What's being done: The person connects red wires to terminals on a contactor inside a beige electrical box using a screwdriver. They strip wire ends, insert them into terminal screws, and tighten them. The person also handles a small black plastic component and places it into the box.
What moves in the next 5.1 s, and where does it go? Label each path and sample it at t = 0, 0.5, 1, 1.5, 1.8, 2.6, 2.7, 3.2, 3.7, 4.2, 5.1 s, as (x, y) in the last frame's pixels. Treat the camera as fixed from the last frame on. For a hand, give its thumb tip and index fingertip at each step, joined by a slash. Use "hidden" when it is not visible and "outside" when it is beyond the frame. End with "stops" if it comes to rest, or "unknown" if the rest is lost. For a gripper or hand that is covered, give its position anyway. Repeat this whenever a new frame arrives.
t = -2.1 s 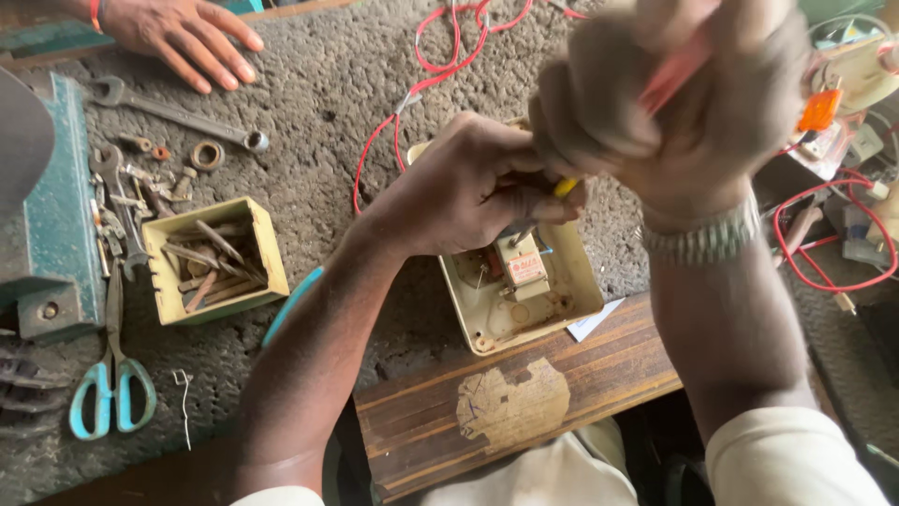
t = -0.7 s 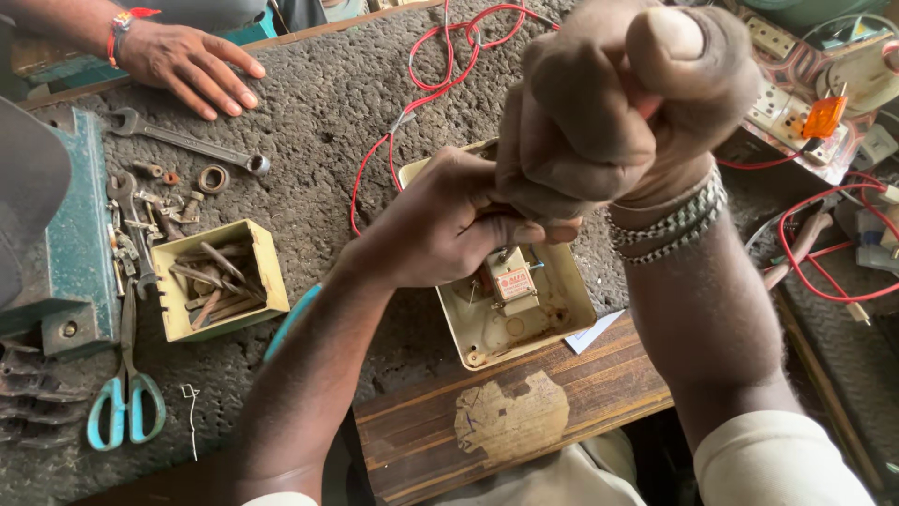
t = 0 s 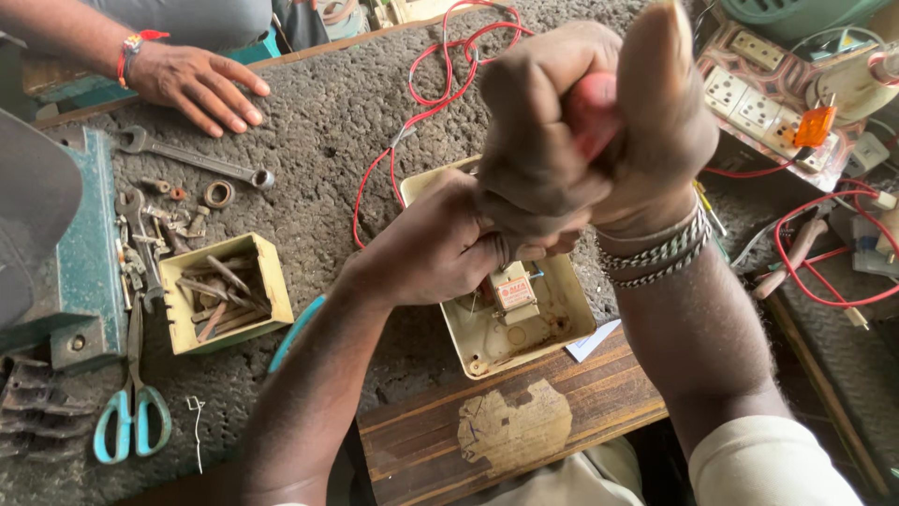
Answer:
red-handled screwdriver with yellow shaft: (590, 124) (587, 183) (625, 156) (569, 143) (570, 158) stops
beige electrical box with contactor: (503, 273) (503, 273) (503, 273) (503, 273) (503, 273) (503, 273) (503, 273) (503, 273) (498, 257) (492, 202) (505, 220)
black plastic contact carrier with labelled metal bracket: (513, 284) (513, 284) (513, 284) (513, 284) (513, 284) (574, 238) (611, 214) (599, 204) (613, 202) (677, 238) (566, 409)
left hand: (545, 256)/(546, 232) (560, 272)/(555, 229) (533, 270)/(531, 243) (508, 274)/(500, 270) (532, 245)/(518, 236) (469, 166)/(463, 158) (452, 180)/(447, 180) (392, 316)/(392, 300) (490, 390)/(474, 350) (447, 295)/(454, 278) (544, 388)/(538, 404)
right hand: (681, 28)/(556, 162) (525, 236)/(532, 163) (580, 192)/(577, 153) (585, 162)/(588, 152) (558, 184)/(563, 172) (573, 240)/(583, 202) (617, 223)/(629, 175) (608, 226)/(615, 178) (617, 225)/(631, 172) (669, 277)/(692, 205) (565, 435)/(580, 382)

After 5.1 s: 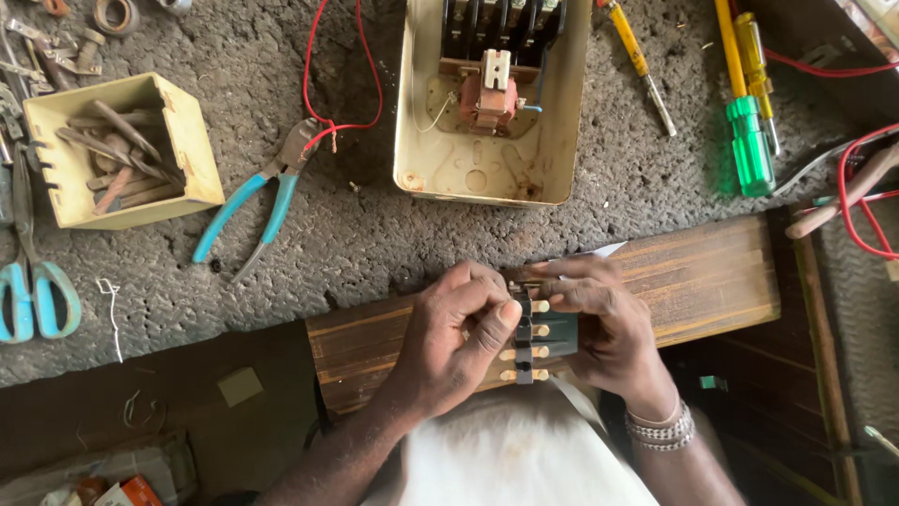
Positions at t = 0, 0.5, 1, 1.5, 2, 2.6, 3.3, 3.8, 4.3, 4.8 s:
black plastic contact carrier with labelled metal bracket: (538, 332) (545, 338) (538, 346) (539, 343) (537, 340) (537, 338) (539, 340) (548, 330) (538, 313) (555, 293)
left hand: (516, 309)/(507, 323) (534, 328)/(523, 330) (531, 381)/(522, 360) (537, 366)/(525, 370) (537, 358)/(521, 361) (539, 356)/(515, 365) (539, 358)/(509, 369) (537, 322)/(503, 327) (521, 296)/(495, 306) (443, 227)/(424, 211)
right hand: (532, 355)/(558, 304) (575, 347)/(574, 313) (561, 392)/(566, 369) (561, 377)/(567, 362) (555, 370)/(552, 348) (556, 368)/(553, 350) (560, 363)/(550, 346) (603, 335)/(593, 296) (558, 332)/(557, 269) (565, 331)/(577, 275)

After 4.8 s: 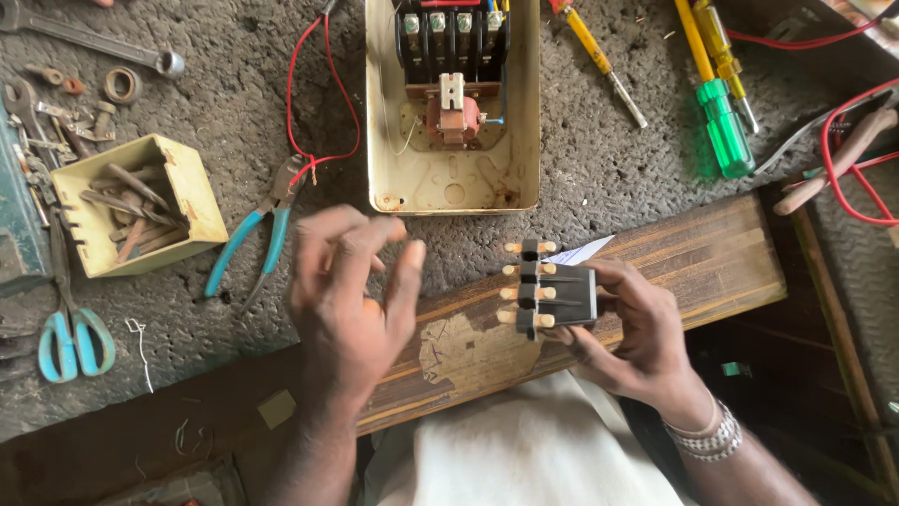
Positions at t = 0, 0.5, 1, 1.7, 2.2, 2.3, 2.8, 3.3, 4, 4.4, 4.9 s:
beige electrical box with contactor: (452, 87) (461, 82) (475, 124) (463, 131) (463, 134) (458, 133) (425, 134) (425, 134) (474, 131) (481, 130) (490, 125)
black plastic contact carrier with labelled metal bracket: (551, 292) (610, 285) (639, 232) (486, 125) (498, 118) (498, 113) (448, 179) (481, 168) (498, 133) (495, 145) (477, 162)
left hand: (423, 242)/(403, 229) (427, 216)/(441, 210) (477, 263)/(485, 251) (519, 296)/(515, 266) (522, 291)/(511, 266) (515, 280)/(498, 252) (488, 195)/(426, 131) (472, 181)/(418, 111) (487, 237)/(372, 157) (469, 228)/(382, 145) (448, 222)/(376, 120)
right hand: (563, 329)/(569, 273) (619, 324)/(657, 241) (656, 279)/(730, 209) (503, 158)/(534, 111) (523, 135)/(551, 101) (533, 129)/(563, 94) (489, 197)/(525, 140) (533, 169)/(555, 128) (506, 160)/(528, 119) (492, 171)/(510, 140) (512, 181)/(552, 125)

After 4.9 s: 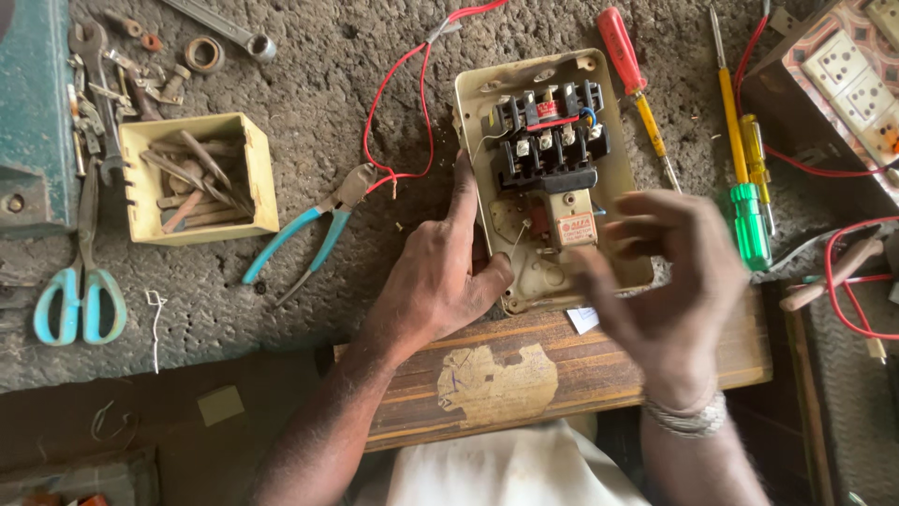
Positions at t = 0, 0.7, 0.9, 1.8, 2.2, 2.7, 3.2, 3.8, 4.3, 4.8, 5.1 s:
red-handled screwdriver with yellow shaft: (639, 98) (639, 98) (639, 98) (639, 98) (639, 98) (639, 98) (639, 98) (639, 98) (621, 58) (711, 165) (792, 260)
beige electrical box with contactor: (553, 180) (545, 187) stops
left hand: (498, 260)/(450, 151) (386, 215)/(384, 187) (394, 228)/(397, 215) (568, 190)/(550, 190) (526, 50)/(503, 42) (514, 55)/(477, 41) (578, 211)/(572, 189) (572, 225)/(553, 216) (562, 234)/(556, 212) (573, 222)/(558, 213) (568, 219)/(589, 204)
right hand: (585, 240)/(632, 200) (622, 247)/(625, 225) (611, 266)/(613, 243) (606, 277)/(624, 261) (590, 226)/(586, 205) (577, 219)/(575, 206) (582, 224)/(596, 211) (659, 182)/(700, 150) (589, 45)/(626, 33) unknown

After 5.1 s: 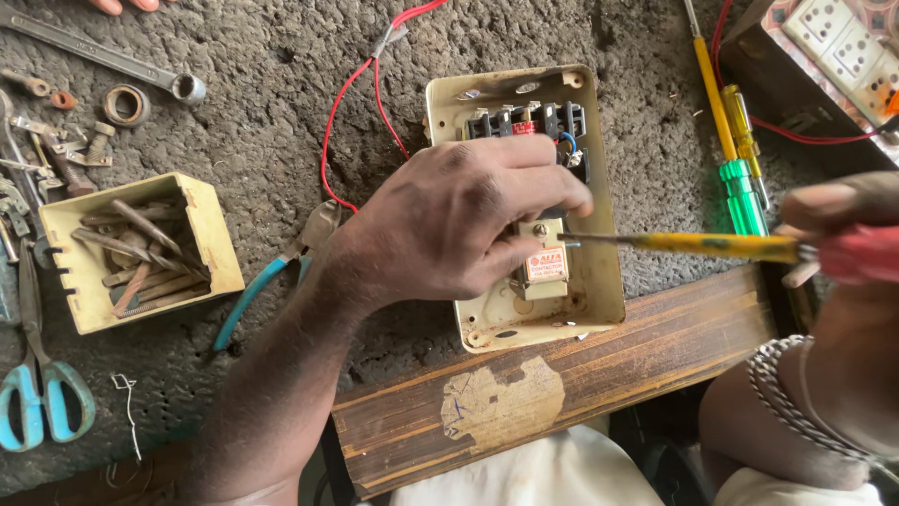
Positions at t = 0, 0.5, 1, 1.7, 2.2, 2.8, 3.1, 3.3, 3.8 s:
red-handled screwdriver with yellow shaft: (794, 250) (725, 175) (712, 161) (701, 196) (696, 194) (670, 206) (662, 201) (684, 209) (700, 197)
left hand: (550, 235)/(572, 218) (583, 229)/(585, 207) (577, 233)/(580, 204) (595, 231)/(604, 212) (595, 236)/(598, 228) (603, 250)/(613, 221) (604, 238)/(600, 218) (606, 248)/(626, 221) (595, 234)/(614, 205)
right hand: (865, 215)/(794, 214) (809, 111)/(750, 132) (798, 148)/(740, 136) (610, 222)/(607, 133) (635, 238)/(648, 216) (579, 226)/(624, 182) (602, 242)/(652, 185) (601, 235)/(643, 191) (650, 243)/(682, 186)

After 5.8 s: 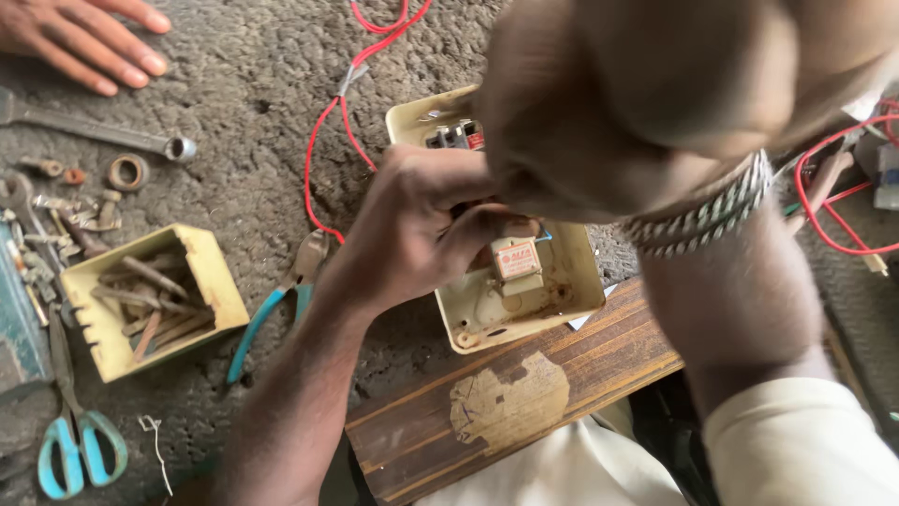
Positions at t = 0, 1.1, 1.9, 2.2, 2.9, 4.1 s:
left hand: (533, 215)/(540, 208) (484, 235)/(472, 217) (489, 247)/(471, 214) (487, 234)/(471, 196) (319, 214)/(359, 181) (399, 215)/(404, 208)

